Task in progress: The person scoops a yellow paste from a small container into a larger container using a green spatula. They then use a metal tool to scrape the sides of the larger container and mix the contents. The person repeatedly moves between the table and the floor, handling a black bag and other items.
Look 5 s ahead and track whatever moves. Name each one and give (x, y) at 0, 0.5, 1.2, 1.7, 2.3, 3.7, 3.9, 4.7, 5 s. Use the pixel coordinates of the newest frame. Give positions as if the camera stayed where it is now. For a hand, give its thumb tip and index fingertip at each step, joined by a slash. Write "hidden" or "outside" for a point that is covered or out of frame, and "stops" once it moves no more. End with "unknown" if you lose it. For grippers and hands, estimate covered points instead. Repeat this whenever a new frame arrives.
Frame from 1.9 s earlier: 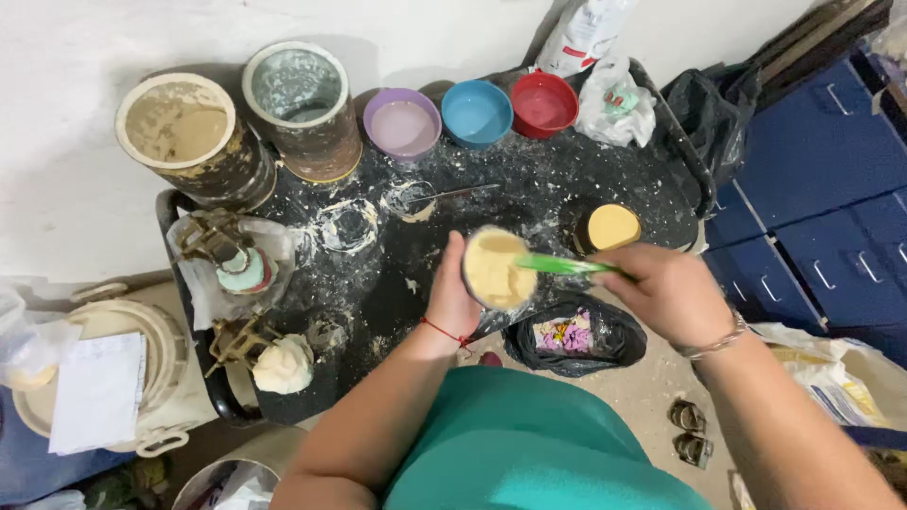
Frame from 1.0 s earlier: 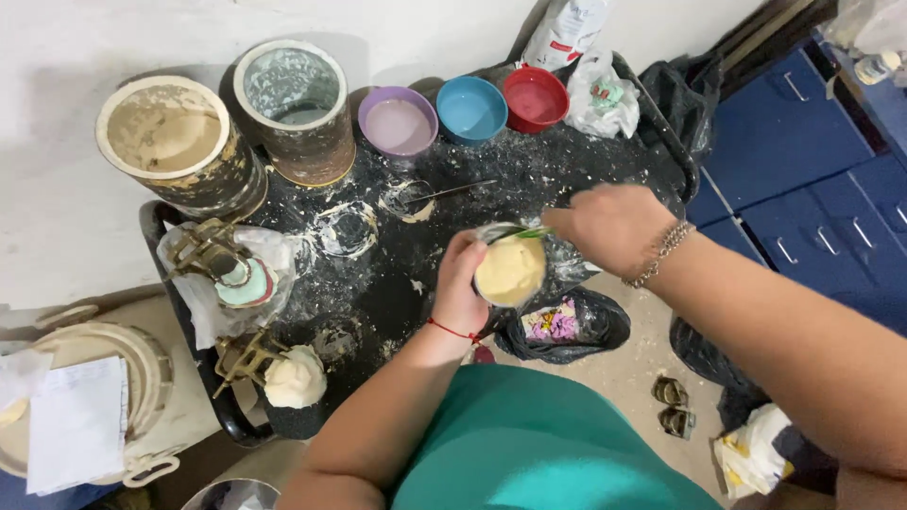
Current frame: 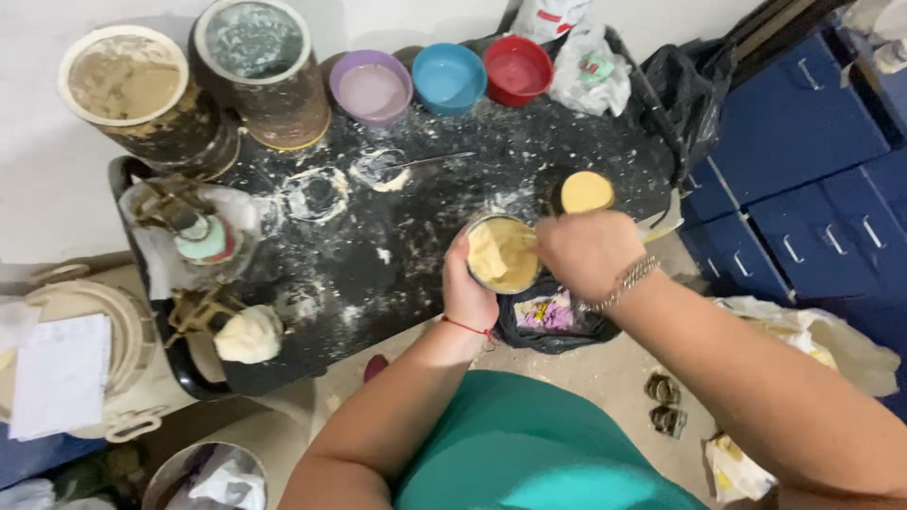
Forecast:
small metal mixing bowl: (502, 254) (553, 264) (543, 222) (518, 197) (551, 195) (628, 210) (611, 202) (580, 197) (572, 192)
green spatula: (524, 242) (584, 277) (573, 204) (561, 195) (652, 201) (650, 175) (645, 167) (621, 210) (619, 217)
left hand: (464, 236)/(476, 218) (522, 255)/(530, 238) (506, 209)/(520, 197) (479, 181)/(493, 168) (511, 171)/(535, 164) (594, 195)/(600, 178) (584, 191)/(573, 185) (554, 186)/(546, 167) (537, 183)/(537, 165)
right hand: (544, 235)/(558, 245) (606, 274)/(614, 290) (597, 193)/(603, 206) (588, 197)/(590, 187) (685, 205)/(673, 195) (669, 150)/(674, 144) (675, 166)/(688, 164) (639, 210)/(647, 219) (634, 216)/(633, 230)

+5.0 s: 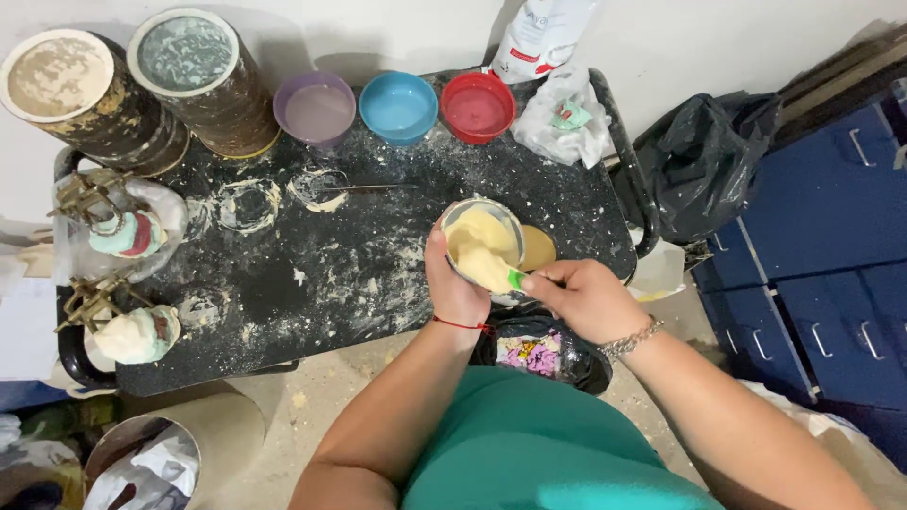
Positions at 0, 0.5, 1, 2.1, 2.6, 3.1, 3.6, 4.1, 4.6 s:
small metal mixing bowl: (482, 242) (439, 237) (451, 239) (461, 236) (440, 249) (438, 257) (467, 257) (484, 249) (436, 262)
green spatula: (513, 279) (556, 244) (551, 246) (552, 253) (547, 254) (548, 248) (555, 261) (511, 287) (551, 256)
left hand: (437, 228)/(454, 208) (393, 227)/(419, 219) (392, 228)/(431, 221) (407, 232)/(433, 212) (383, 242)/(410, 224) (383, 253)/(406, 232) (421, 244)/(438, 230) (429, 246)/(444, 229) (375, 259)/(401, 247)
right hand: (526, 282)/(527, 296) (565, 250)/(570, 249) (564, 257)/(567, 249) (562, 254)/(558, 260) (566, 262)/(557, 254) (567, 257)/(557, 254) (572, 269)/(560, 257) (530, 292)/(519, 283) (573, 268)/(564, 257)

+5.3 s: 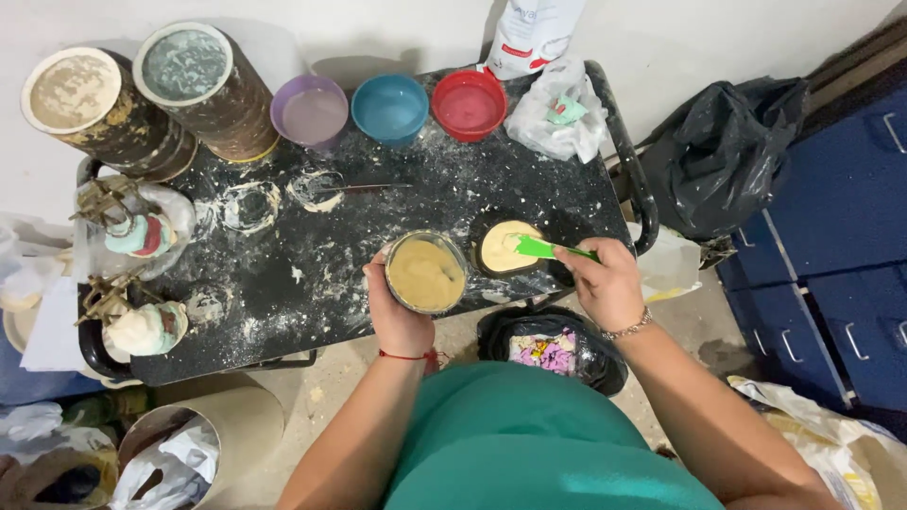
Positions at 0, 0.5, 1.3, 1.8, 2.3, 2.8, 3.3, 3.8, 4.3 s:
small metal mixing bowl: (425, 273) (433, 272) (455, 278) (448, 269) (437, 269) (441, 268) (412, 285) (355, 300) (351, 264)
green spatula: (547, 249) (563, 257) (500, 278) (508, 283) (545, 246) (547, 254) (495, 281) (449, 276) (392, 228)
left hand: (366, 266)/(392, 250) (370, 264)/(397, 248) (414, 264)/(417, 249) (407, 257)/(418, 250) (392, 252)/(412, 241) (392, 253)/(413, 238) (369, 267)/(400, 258) (321, 288)/(337, 268) (351, 294)/(337, 274)
right hand: (573, 262)/(560, 254) (584, 271)/(577, 259) (523, 282)/(510, 272) (522, 284)/(516, 278) (556, 255)/(558, 246) (553, 265)/(548, 252) (524, 286)/(508, 276) (471, 284)/(467, 287) (401, 249)/(406, 246)

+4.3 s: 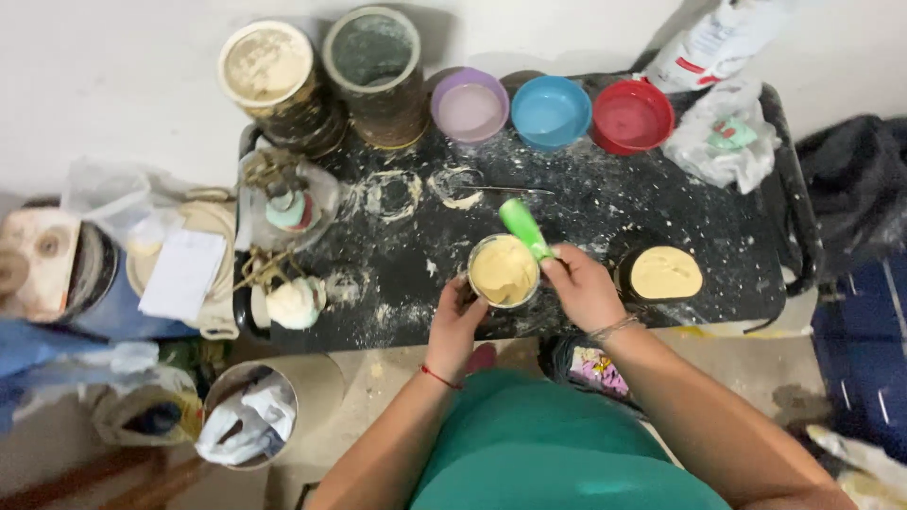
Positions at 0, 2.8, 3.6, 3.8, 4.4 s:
small metal mixing bowl: (503, 271) hidden (493, 251) stops
green spatula: (530, 235) hidden (503, 246) stops
right hand: (545, 260)/(545, 256) outside outside outside/(835, 505) (713, 415)/(673, 400)

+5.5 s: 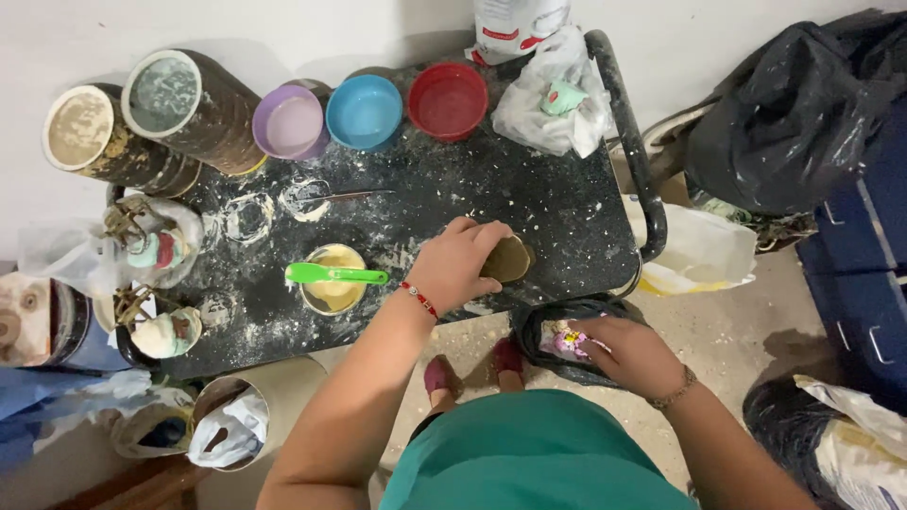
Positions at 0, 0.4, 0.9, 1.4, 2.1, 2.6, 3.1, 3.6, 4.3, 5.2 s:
brass flask with yellow paste: (503, 264) (503, 264) (497, 258) (495, 260) (473, 268) (482, 263) (482, 263) (482, 263) (510, 259) (485, 262)
brass flask lid: (505, 258) (503, 259) (495, 256) (494, 258) (472, 265) (479, 264) (479, 264) (479, 264) (515, 261) (490, 258)
left hand: (494, 287)/(504, 233) (497, 293)/(509, 223) (471, 252)/(447, 224) (468, 255)/(447, 226) (352, 321)/(342, 291) (350, 331)/(329, 251) (365, 307)/(315, 239) (404, 317)/(363, 255) (522, 307)/(533, 256) (335, 332)/(335, 313)
right hand: (583, 345)/(574, 329) (546, 260)/(543, 247) (506, 250)/(517, 224) (505, 255)/(516, 226) (484, 283)/(469, 291) (375, 330)/(351, 305) (383, 323)/(352, 283) (466, 358)/(443, 303) (618, 421)/(625, 371) (560, 370)/(550, 326)

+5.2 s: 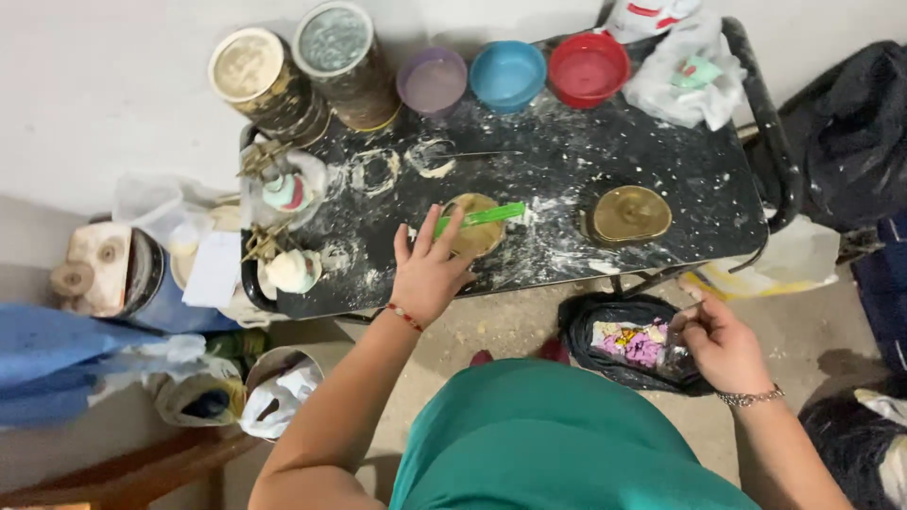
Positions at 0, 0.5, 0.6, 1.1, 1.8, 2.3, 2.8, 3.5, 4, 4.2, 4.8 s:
brass flask lid: (632, 214) (632, 214) (632, 214) (632, 214) (622, 216) (623, 216) (610, 216) (627, 213) stops
left hand: (470, 275)/(474, 255) (468, 258)/(463, 250) (466, 255)/(470, 253) (552, 287)/(535, 268) (601, 220)/(571, 198) (603, 215)/(573, 196) (545, 241)/(529, 231) (485, 274)/(476, 183) (497, 259)/(463, 181) (492, 255)/(459, 181) (637, 210)/(595, 192)
right hand: (692, 327)/(681, 285) (670, 322)/(657, 282) (673, 323)/(662, 284) (668, 260)/(672, 238) (627, 216)/(635, 198) (630, 218)/(635, 199) (612, 225)/(588, 229) (511, 258)/(476, 242) (516, 269)/(482, 230) (528, 285)/(490, 242) (681, 331)/(676, 276)

